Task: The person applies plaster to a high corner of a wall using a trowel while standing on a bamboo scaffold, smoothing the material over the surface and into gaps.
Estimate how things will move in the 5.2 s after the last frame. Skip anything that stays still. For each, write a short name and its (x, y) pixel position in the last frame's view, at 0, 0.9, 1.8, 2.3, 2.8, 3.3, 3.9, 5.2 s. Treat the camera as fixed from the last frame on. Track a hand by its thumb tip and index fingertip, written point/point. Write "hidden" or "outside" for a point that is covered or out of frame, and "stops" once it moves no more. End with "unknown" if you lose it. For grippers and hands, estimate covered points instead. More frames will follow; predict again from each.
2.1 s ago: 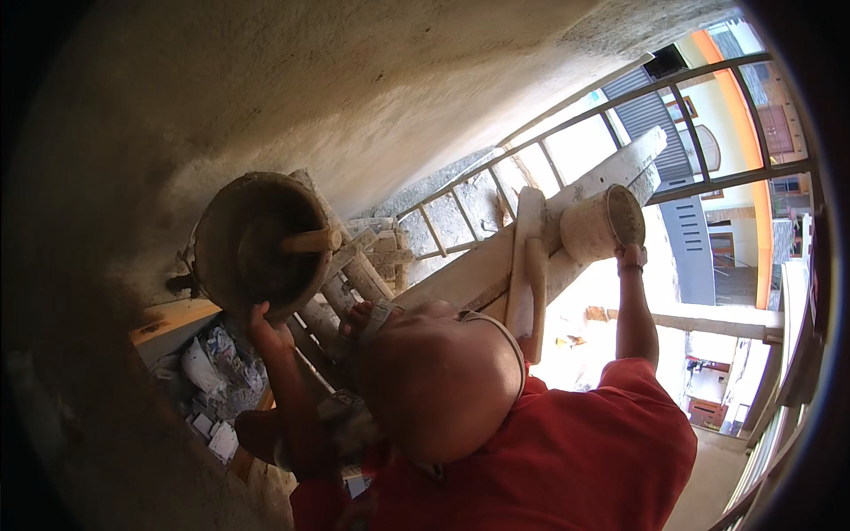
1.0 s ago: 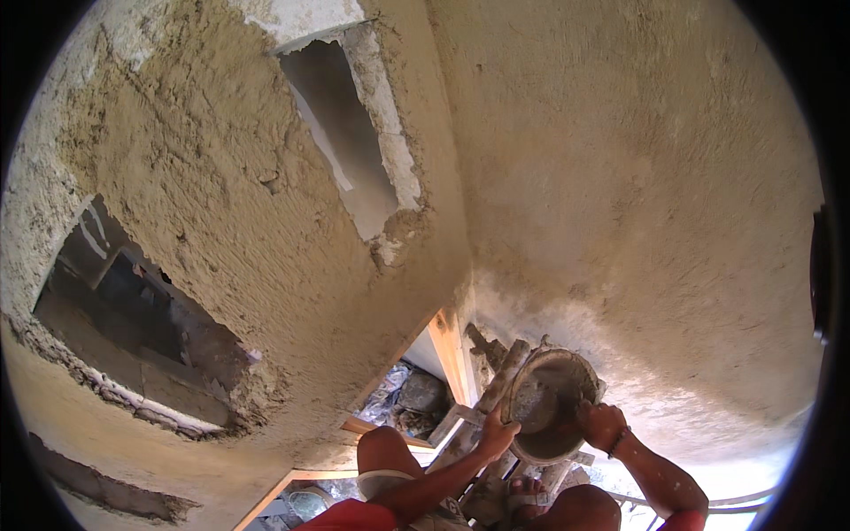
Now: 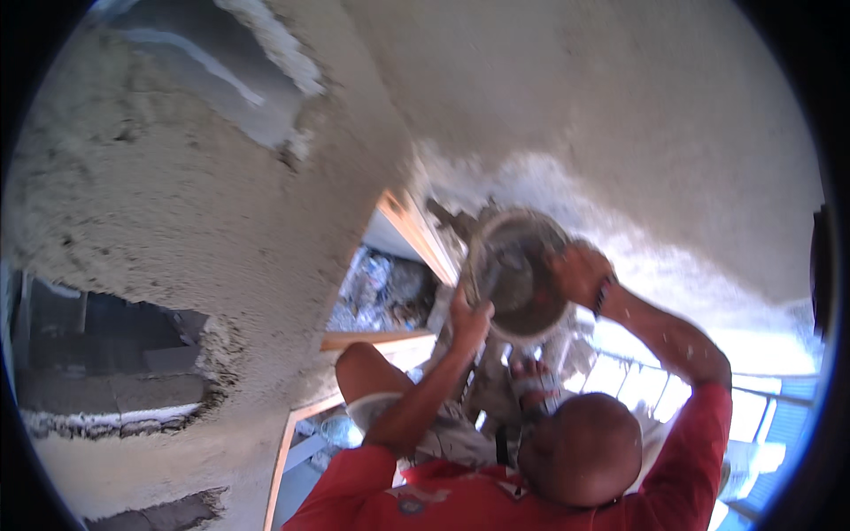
mortar-coated bucket: (519, 275) (515, 264) (515, 275) (511, 266) (508, 274) (504, 267) (501, 266) (495, 263)
wooden-handled trowel: (542, 263) (538, 265) (538, 266) (527, 291) (522, 282) (526, 267) (512, 277) (515, 256)
left hand: (489, 306)/(477, 274) (483, 299)/(476, 268) (488, 305)/(471, 277) (484, 303)/(469, 275) (482, 308)/(473, 278) (474, 302)/(467, 273) (471, 302)/(463, 273) (469, 298)/(459, 274)
right hand: (545, 291)/(556, 262) (556, 279)/(557, 274) (543, 282)/(555, 272) (547, 300)/(549, 294) (543, 300)/(544, 296) (547, 282)/(548, 275) (525, 295)/(526, 293) (531, 277)/(534, 272)

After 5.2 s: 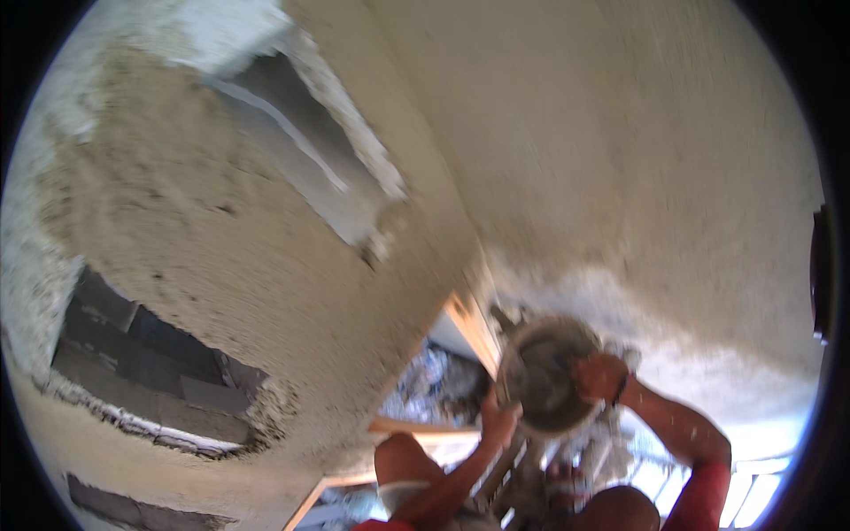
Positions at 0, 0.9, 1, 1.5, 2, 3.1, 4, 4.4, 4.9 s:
mortar-coated bucket: (550, 376) (555, 377) (551, 379) (553, 382) (546, 379) (536, 371) (503, 393) (478, 408) (487, 401)
wooden-handled trowel: (568, 370) (560, 388) (553, 389) (572, 370) (573, 378) (561, 389) (664, 324) (701, 226) (569, 377)
left hand: (521, 406)/(516, 383) (525, 401)/(518, 379) (524, 402)/(516, 381) (527, 409)/(515, 384) (518, 411)/(505, 382) (505, 406)/(500, 376) (479, 426)/(466, 395) (458, 440)/(447, 412) (462, 436)/(451, 410)
right hand: (581, 390)/(584, 385) (571, 405)/(574, 399) (566, 407)/(565, 398) (584, 385)/(585, 379) (590, 390)/(593, 388) (573, 412)/(571, 404) (654, 348)/(655, 322) (615, 234)/(656, 217) (577, 398)/(573, 368)

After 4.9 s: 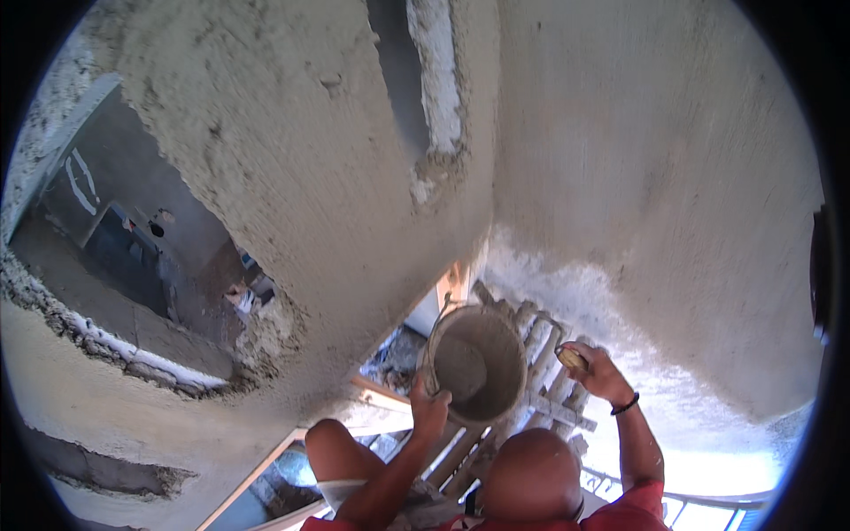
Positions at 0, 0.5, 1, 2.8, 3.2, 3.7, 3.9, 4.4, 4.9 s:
mortar-coated bucket: (475, 364) (485, 353) (517, 357) (466, 360) (477, 373) (518, 349) (526, 345) (533, 353) (512, 331)
wooden-handled trowel: (563, 352) (563, 344) (534, 381) (589, 205) (562, 369) (544, 349) (561, 348) (542, 381) (542, 368)
left hand: (447, 397)/(438, 368) (459, 379)/(446, 348) (483, 375)/(479, 336) (432, 384)/(427, 356) (447, 395)/(447, 369) (489, 366)/(480, 330) (490, 362)/(486, 324) (501, 362)/(502, 324) (480, 350)/(476, 320)
right hand: (568, 372)/(567, 344) (578, 363)/(575, 353) (544, 379)/(536, 382) (575, 242)/(588, 212) (571, 398)/(569, 374) (559, 376)/(554, 366) (574, 369)/(573, 368) (553, 385)/(545, 384) (556, 386)/(545, 375)

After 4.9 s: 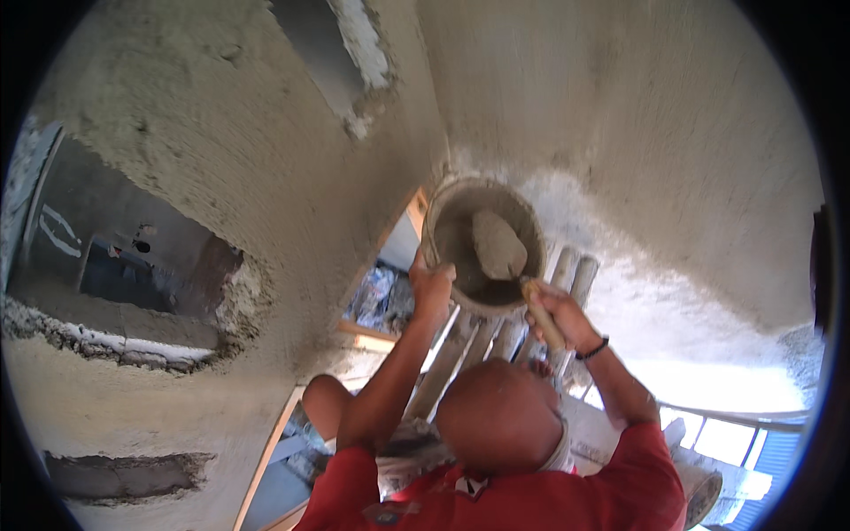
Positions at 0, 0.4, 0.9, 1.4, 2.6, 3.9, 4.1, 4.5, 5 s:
mortar-coated bucket: (483, 246) (472, 251) (445, 279) (446, 291) (508, 261) (500, 269) (495, 279) (478, 274) (461, 268)
wooden-handled trowel: (521, 279) (575, 202) (738, 98) (524, 117) (526, 280) (531, 266) (521, 289) (491, 312) (502, 286)
left hand: (453, 270)/(444, 241) (438, 276)/(431, 249) (413, 304)/(409, 276) (414, 313)/(410, 284) (486, 288)/(466, 256) (473, 288)/(464, 248) (466, 295)/(458, 255) (448, 298)/(439, 266) (433, 300)/(423, 271)
right hand: (538, 297)/(526, 287) (574, 227)/(565, 209) (673, 56)/(722, 90) (525, 167)/(533, 131) (542, 292)/(538, 286) (543, 271)/(542, 273) (535, 289)/(529, 291) (510, 316)/(494, 316) (519, 298)/(502, 291)

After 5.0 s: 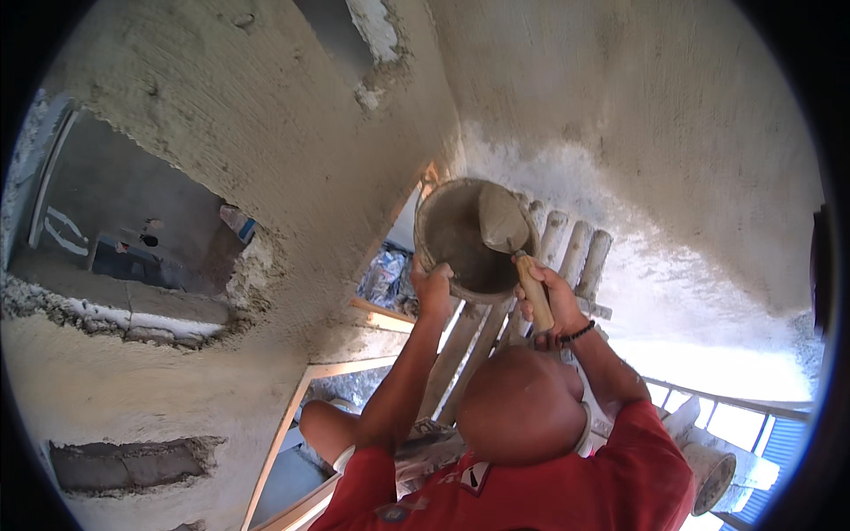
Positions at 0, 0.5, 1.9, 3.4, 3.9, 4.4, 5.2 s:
mortar-coated bucket: (475, 240) (466, 262) (508, 263) (508, 266) (516, 261) (513, 251) (503, 255)
wooden-handled trowel: (518, 255) (648, 205) (529, 252) (535, 277) (537, 265) (533, 252) (510, 293)
left hand: (448, 272)/(436, 244) (437, 297)/(424, 269) (477, 285)/(472, 257) (475, 282)/(474, 251) (485, 281)/(478, 244) (491, 279)/(493, 237) (476, 279)/(467, 247)
right hand: (535, 267)/(517, 260) (629, 215)/(632, 201) (547, 275)/(538, 265) (556, 292)/(544, 277) (555, 290)/(543, 275) (552, 262)/(544, 252) (525, 301)/(510, 300)

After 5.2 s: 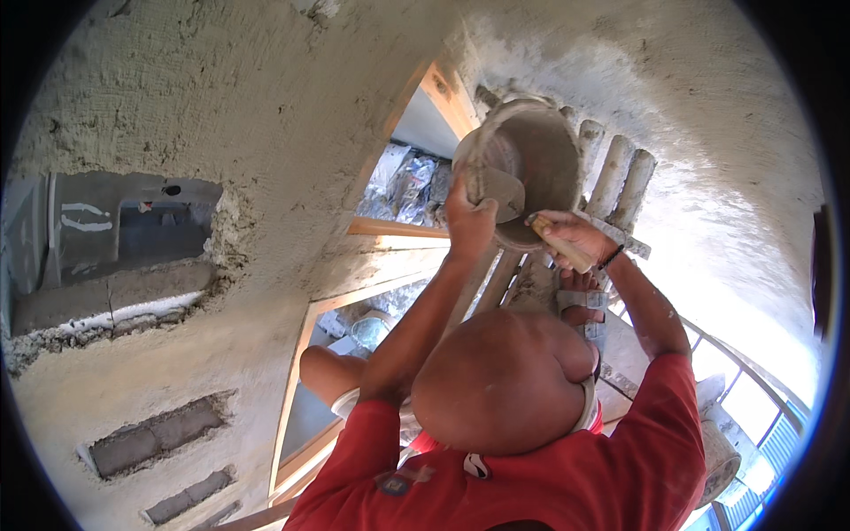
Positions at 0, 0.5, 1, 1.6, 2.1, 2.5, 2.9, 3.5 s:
mortar-coated bucket: (521, 173) (492, 177) (456, 212) (458, 193) (515, 157) (511, 158) (513, 151) (508, 160)
wooden-handled trowel: (530, 219) (574, 170) (719, 150) (587, 162) (535, 163) (527, 166) (537, 149) (541, 189)
left hand: (488, 201)/(475, 162) (460, 213)/(447, 183) (423, 254)/(412, 225) (428, 238)/(417, 209) (467, 196)/(458, 154) (460, 191)/(456, 149) (464, 190)/(461, 150) (460, 195)/(451, 152)
right hand: (547, 231)/(531, 226) (591, 200)/(572, 177) (674, 135)/(703, 136) (583, 207)/(586, 171) (573, 199)/(553, 177) (567, 194)/(547, 174) (564, 188)/(546, 160) (570, 213)/(550, 189)

